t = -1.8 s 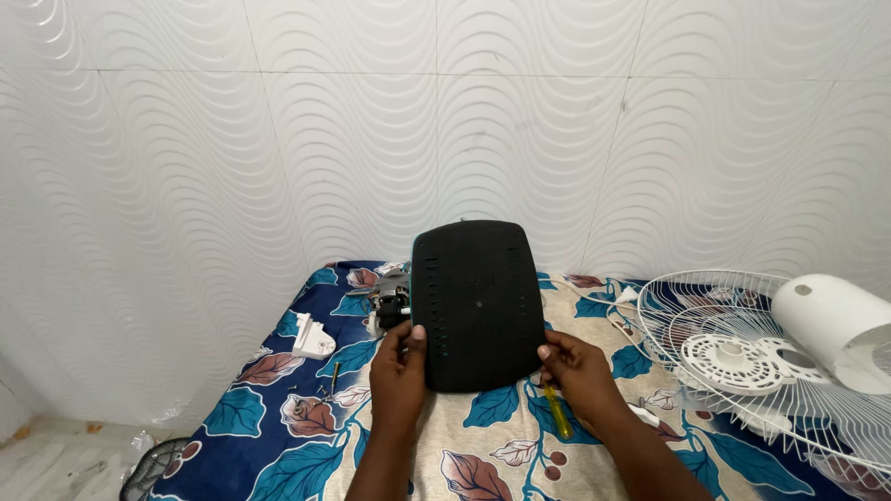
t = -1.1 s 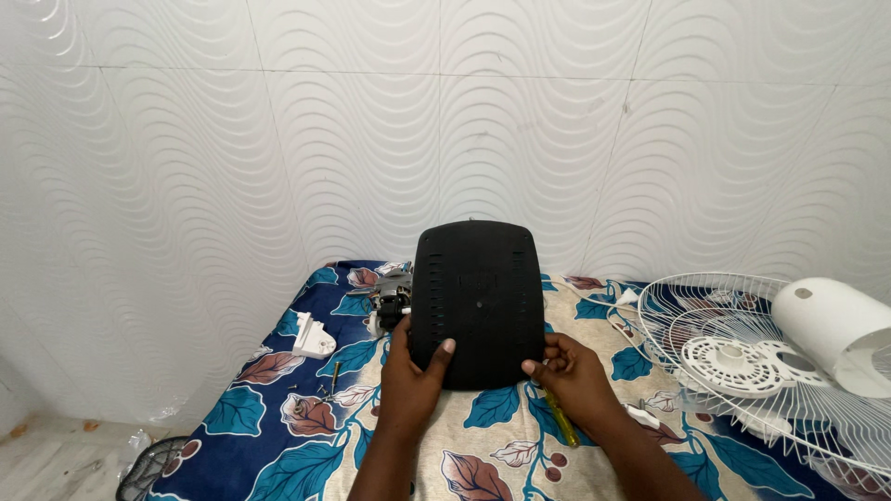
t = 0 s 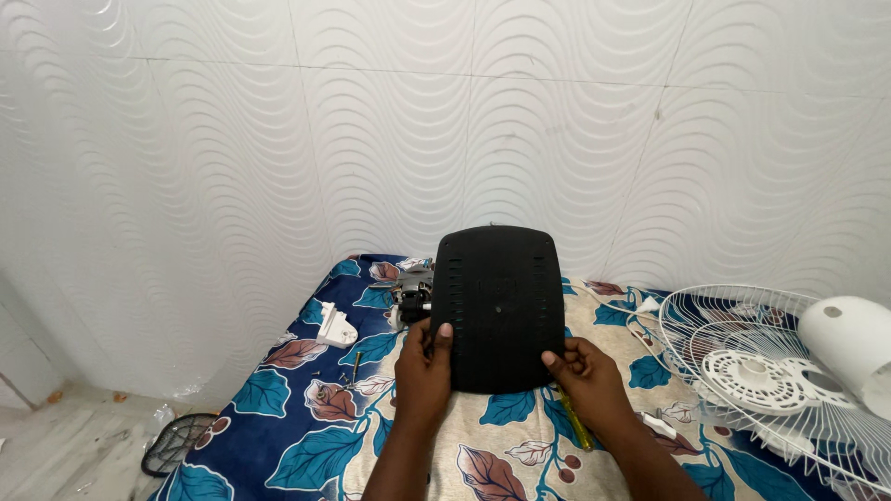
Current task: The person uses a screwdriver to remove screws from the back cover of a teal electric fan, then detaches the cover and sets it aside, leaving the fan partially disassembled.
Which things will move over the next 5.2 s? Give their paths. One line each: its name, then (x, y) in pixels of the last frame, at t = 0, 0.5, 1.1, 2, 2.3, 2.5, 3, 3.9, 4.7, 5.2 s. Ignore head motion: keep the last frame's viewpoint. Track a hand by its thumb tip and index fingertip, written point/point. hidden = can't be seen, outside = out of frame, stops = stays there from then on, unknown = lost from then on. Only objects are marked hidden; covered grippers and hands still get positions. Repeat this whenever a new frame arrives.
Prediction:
left hand: (447, 324)/(448, 323) (382, 332)/(383, 327) (320, 386)/(337, 381) (337, 386)/(341, 370) (345, 400)/(342, 374) (344, 394)/(341, 381) (344, 377)/(336, 374) (350, 377)/(343, 374) (352, 380)/(348, 376) (355, 387)/(347, 373)
right hand: (545, 354)/(550, 347) (546, 351)/(548, 347) (546, 351)/(549, 347) (547, 351)/(550, 347) (545, 350)/(549, 348) (545, 351)/(549, 349) (544, 350)/(549, 347) (390, 405)/(390, 393) (363, 384)/(370, 379) (377, 370)/(383, 366)

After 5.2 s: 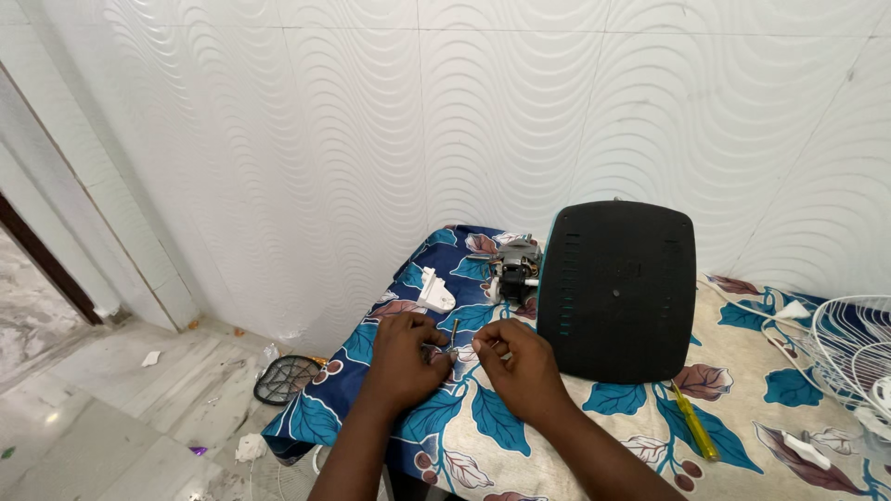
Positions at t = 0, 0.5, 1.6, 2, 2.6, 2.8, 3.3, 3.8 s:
left hand: (449, 358)/(441, 344) (444, 347)/(439, 340) (433, 352)/(443, 346) (398, 334)/(414, 314) (442, 350)/(443, 337) (441, 348)/(447, 329) (437, 345)/(438, 335) (431, 332)/(437, 324)
right hand: (475, 345)/(480, 342) (473, 360)/(473, 357) (472, 373)/(458, 339) (476, 379)/(452, 345) (477, 381)/(450, 344) (476, 380)/(449, 349) (470, 379)/(461, 345) (473, 357)/(464, 349)

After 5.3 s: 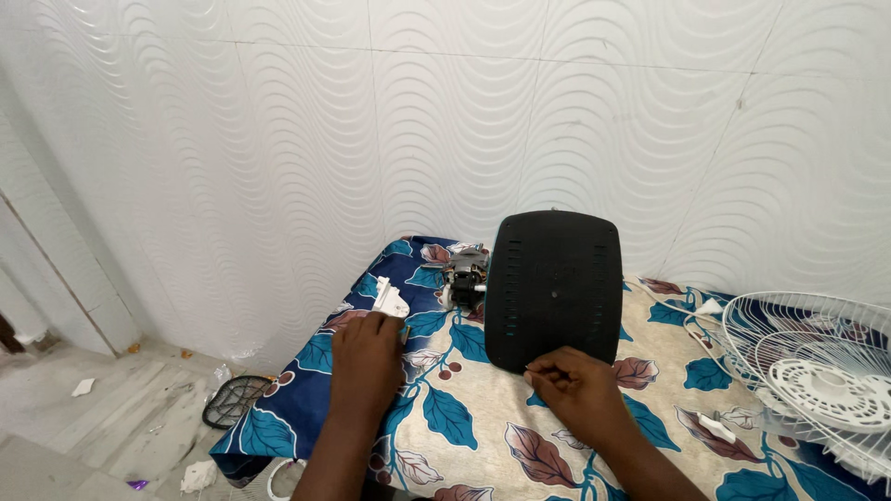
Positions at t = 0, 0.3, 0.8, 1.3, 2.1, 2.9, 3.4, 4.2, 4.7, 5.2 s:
small silver screw: (526, 372) (531, 370) (575, 362) (606, 368) stops
left hand: (402, 338)/(401, 321) (497, 316)/(480, 302) (508, 338)/(506, 322) stops
right hand: (529, 379)/(531, 371) (534, 378)/(535, 369) (577, 373)/(581, 361) (610, 379)/(617, 365) (596, 376)/(609, 368) (603, 374)/(608, 369) (627, 414)/(639, 376) (637, 395)/(644, 353) (640, 391)/(644, 376) (632, 402)/(643, 383)

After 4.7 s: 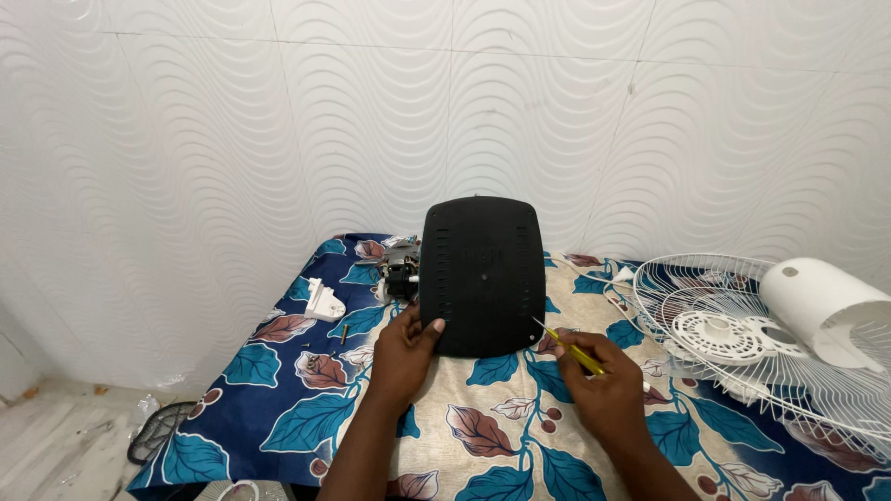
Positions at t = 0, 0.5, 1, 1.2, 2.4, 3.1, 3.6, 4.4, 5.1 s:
yellow-handled screwdriver: (574, 351) (565, 358) (564, 365) (561, 365) (565, 356) stops
right hand: (557, 352)/(560, 338) (552, 362)/(560, 345) (555, 371)/(554, 350) (548, 369)/(549, 348) (548, 351)/(563, 339) (551, 346)/(567, 343) (547, 350)/(561, 359) (553, 346)/(575, 374) (550, 346)/(566, 367)

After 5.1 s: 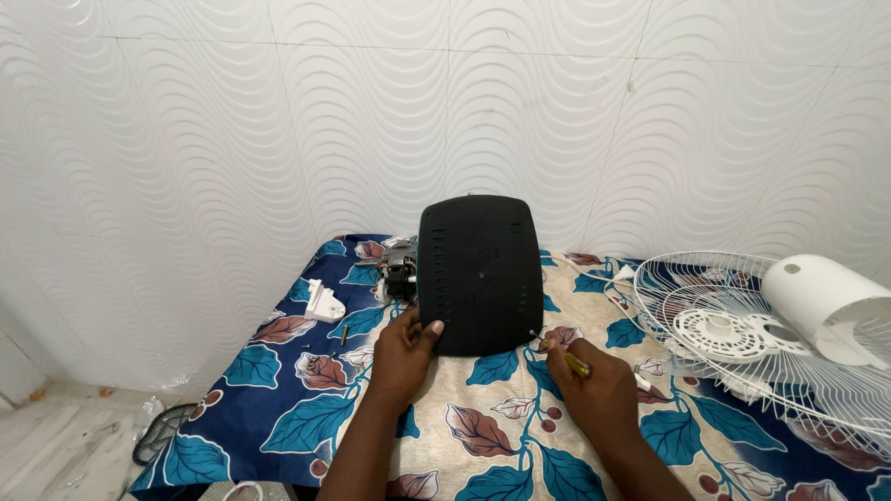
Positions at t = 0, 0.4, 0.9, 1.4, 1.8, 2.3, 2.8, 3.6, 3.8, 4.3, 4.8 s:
yellow-handled screwdriver: (567, 358) (564, 354) (564, 357) (558, 347) (566, 348) (564, 350) (563, 352) (569, 339) (568, 337) (566, 351) (564, 354)
right hand: (548, 346)/(564, 366) (545, 349)/(554, 343) (545, 348)/(560, 361) (545, 346)/(561, 329) (555, 357)/(562, 341) (555, 355)/(558, 337) (555, 356)/(551, 341) (552, 337)/(559, 344) (551, 342)/(559, 335) (555, 349)/(559, 337) (554, 358)/(561, 343)

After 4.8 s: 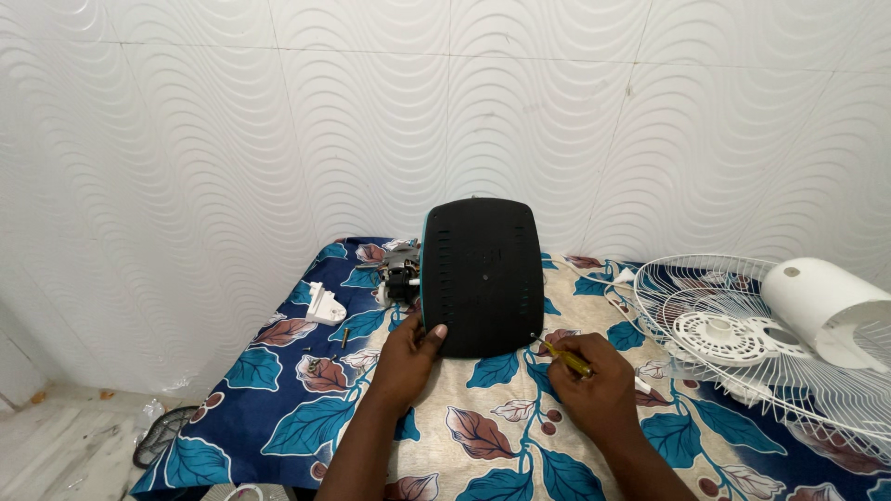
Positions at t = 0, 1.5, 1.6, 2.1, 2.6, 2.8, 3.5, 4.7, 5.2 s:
left hand: (445, 326)/(444, 317) (444, 327)/(442, 322) (444, 326)/(442, 320) (445, 326)/(443, 320) (444, 326)/(443, 319) (444, 328)/(444, 320) (442, 327)/(445, 319) (347, 343)/(353, 332) (360, 372)/(371, 350)

